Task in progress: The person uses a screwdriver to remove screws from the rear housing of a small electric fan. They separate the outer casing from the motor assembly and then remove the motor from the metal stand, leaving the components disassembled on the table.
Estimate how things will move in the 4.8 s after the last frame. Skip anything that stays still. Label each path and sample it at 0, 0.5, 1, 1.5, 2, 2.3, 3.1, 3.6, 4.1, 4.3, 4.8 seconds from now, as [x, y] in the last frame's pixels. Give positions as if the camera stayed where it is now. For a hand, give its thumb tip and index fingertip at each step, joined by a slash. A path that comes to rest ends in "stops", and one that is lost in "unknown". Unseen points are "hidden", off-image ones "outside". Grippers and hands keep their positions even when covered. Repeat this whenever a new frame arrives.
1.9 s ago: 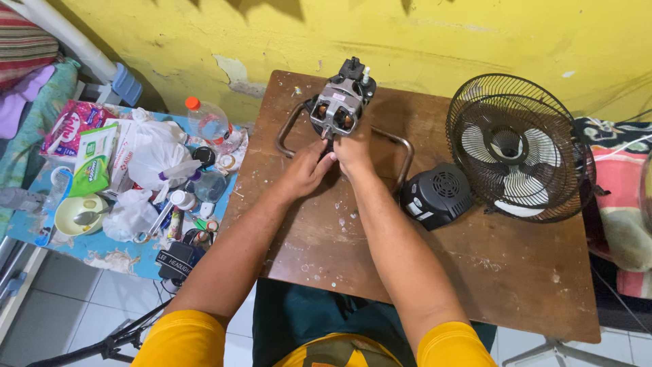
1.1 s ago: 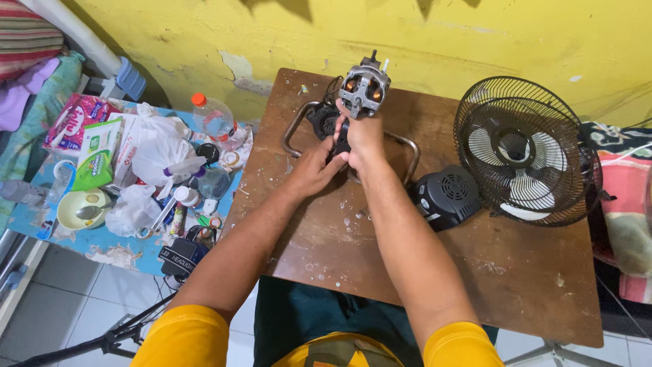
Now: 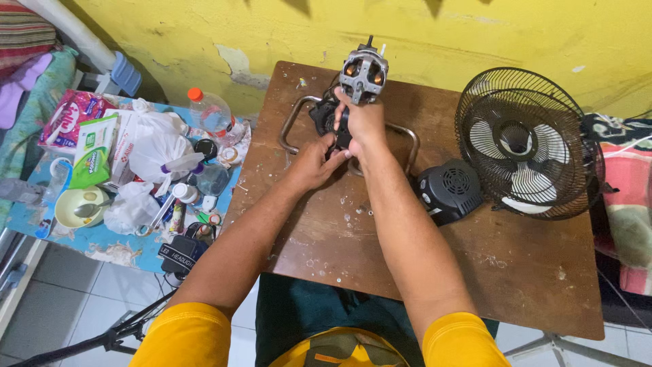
fan motor with black neck bracket: [364, 74] [336, 80] [364, 68] [367, 72] [388, 79] [439, 49] [336, 111] [327, 110] [334, 115] [330, 112] [337, 125]
bent metal tube fan stand: [346, 144] [347, 144] [345, 142] [343, 141] [340, 141] [339, 144] [314, 138] stops
flat black vented motor cover plate: [325, 113] [325, 113] [325, 113] [325, 113] [325, 113] [342, 108] [384, 127] stops
left hand: [348, 155]/[338, 151] [350, 155]/[343, 146] [349, 152]/[337, 147] [348, 152]/[336, 147] [349, 152]/[337, 142] [347, 155]/[343, 134] [292, 130]/[295, 98] [314, 122]/[320, 111] [318, 137]/[324, 116] [309, 130]/[325, 117] [318, 144]/[331, 120]
right hand: [336, 92]/[341, 103] [333, 108]/[328, 112] [338, 84]/[342, 94] [338, 84]/[342, 91] [355, 80]/[357, 90] [399, 49]/[399, 71] [341, 132]/[344, 127] [341, 180]/[351, 141] [344, 174]/[352, 153] [343, 174]/[353, 149] [373, 157]/[381, 136]

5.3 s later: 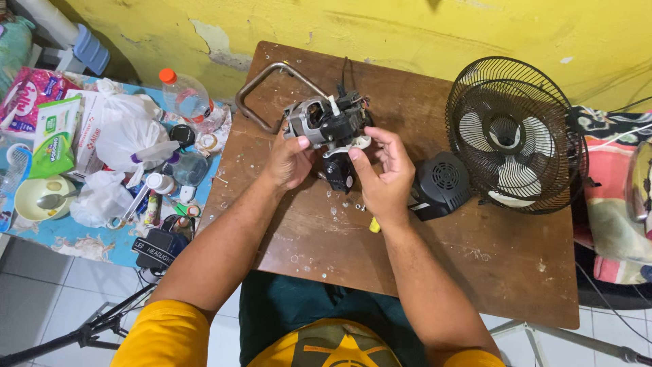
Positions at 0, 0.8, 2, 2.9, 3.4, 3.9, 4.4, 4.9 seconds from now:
fan motor with black neck bracket: [326, 120] [324, 121] [335, 123] [324, 101] [325, 105] [330, 112] [330, 111] [317, 106]
left hand: [305, 140]/[316, 106] [297, 132]/[325, 119] [304, 136]/[330, 124] [292, 125]/[316, 103] [289, 120]/[317, 101] [302, 129]/[314, 101] [298, 128]/[314, 106] [278, 114]/[308, 100]
right hand: [353, 150]/[367, 130] [357, 151]/[359, 136] [374, 144]/[376, 131] [380, 140]/[354, 137] [379, 137]/[361, 148] [388, 133]/[357, 150] [387, 135]/[355, 152] [345, 154]/[344, 144]

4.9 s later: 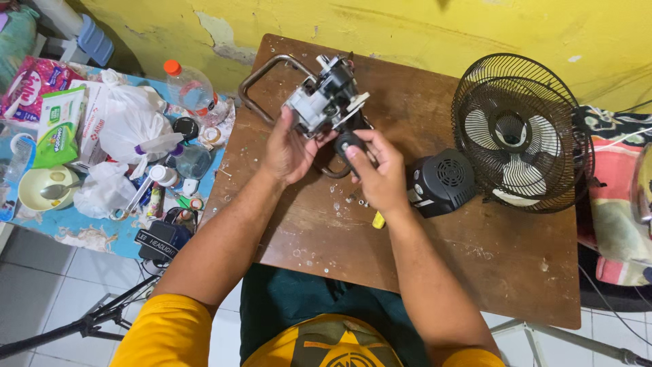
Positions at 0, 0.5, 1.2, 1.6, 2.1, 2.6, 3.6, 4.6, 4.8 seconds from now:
fan motor with black neck bracket: [323, 100] [317, 106] [326, 112] [289, 83] [326, 64] [410, 57] [392, 83] [361, 101] [333, 93]
bent metal tube fan stand: [303, 118] [303, 118] [303, 118] [303, 118] [303, 118] [303, 118] [314, 150] [320, 161] [320, 161]
flat black vented motor cover plate: hidden [364, 110] [364, 110] [364, 110] [364, 110] [333, 94] [355, 83] stops
left hand: [283, 108]/[314, 93] [296, 128]/[311, 89] [307, 133]/[312, 90] [258, 94]/[266, 66] [307, 70]/[303, 45] [324, 96]/[312, 47] [329, 169]/[311, 160] [339, 134]/[346, 94] [322, 109]/[321, 84]
right hand: [350, 149]/[349, 139] [338, 159]/[348, 137] [347, 151]/[373, 115] [362, 128]/[393, 92] [338, 133]/[385, 67] [386, 77]/[403, 65] [387, 101]/[381, 102] [351, 135]/[397, 95] [341, 152]/[369, 105]

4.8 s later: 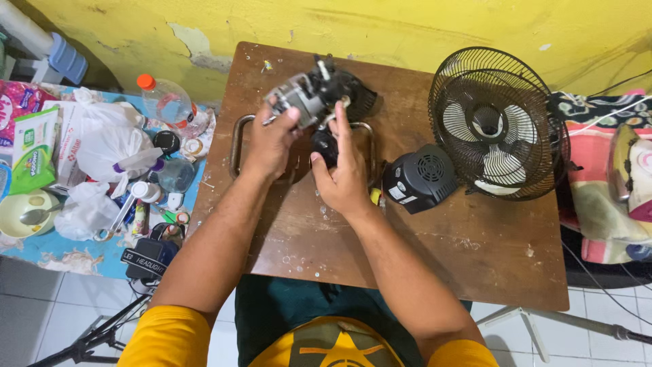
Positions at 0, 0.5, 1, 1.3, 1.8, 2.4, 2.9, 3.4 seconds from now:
fan motor with black neck bracket: [306, 96] [267, 84] [259, 82] [257, 81] [277, 75] [317, 82] [355, 77] [352, 59]
bent metal tube fan stand: [302, 160] [302, 160] [302, 160] [302, 160] [302, 160] [302, 160] [301, 161] [313, 149]
flat black vented motor cover plate: [354, 95] [332, 96] [334, 95] [336, 98] [289, 80] stops
left hand: [296, 112]/[294, 88] [236, 89]/[254, 75] [224, 92]/[248, 74] [218, 95]/[244, 72] [243, 97]/[259, 68] [287, 147]/[287, 86] [308, 167]/[314, 166] [326, 156]/[320, 163]
right hand: [319, 154]/[341, 105] [343, 111]/[369, 87] [353, 84]/[365, 87] [358, 87]/[369, 92] [297, 123]/[326, 80] [318, 108]/[348, 69] [394, 87]/[335, 87] [384, 66]/[335, 69]

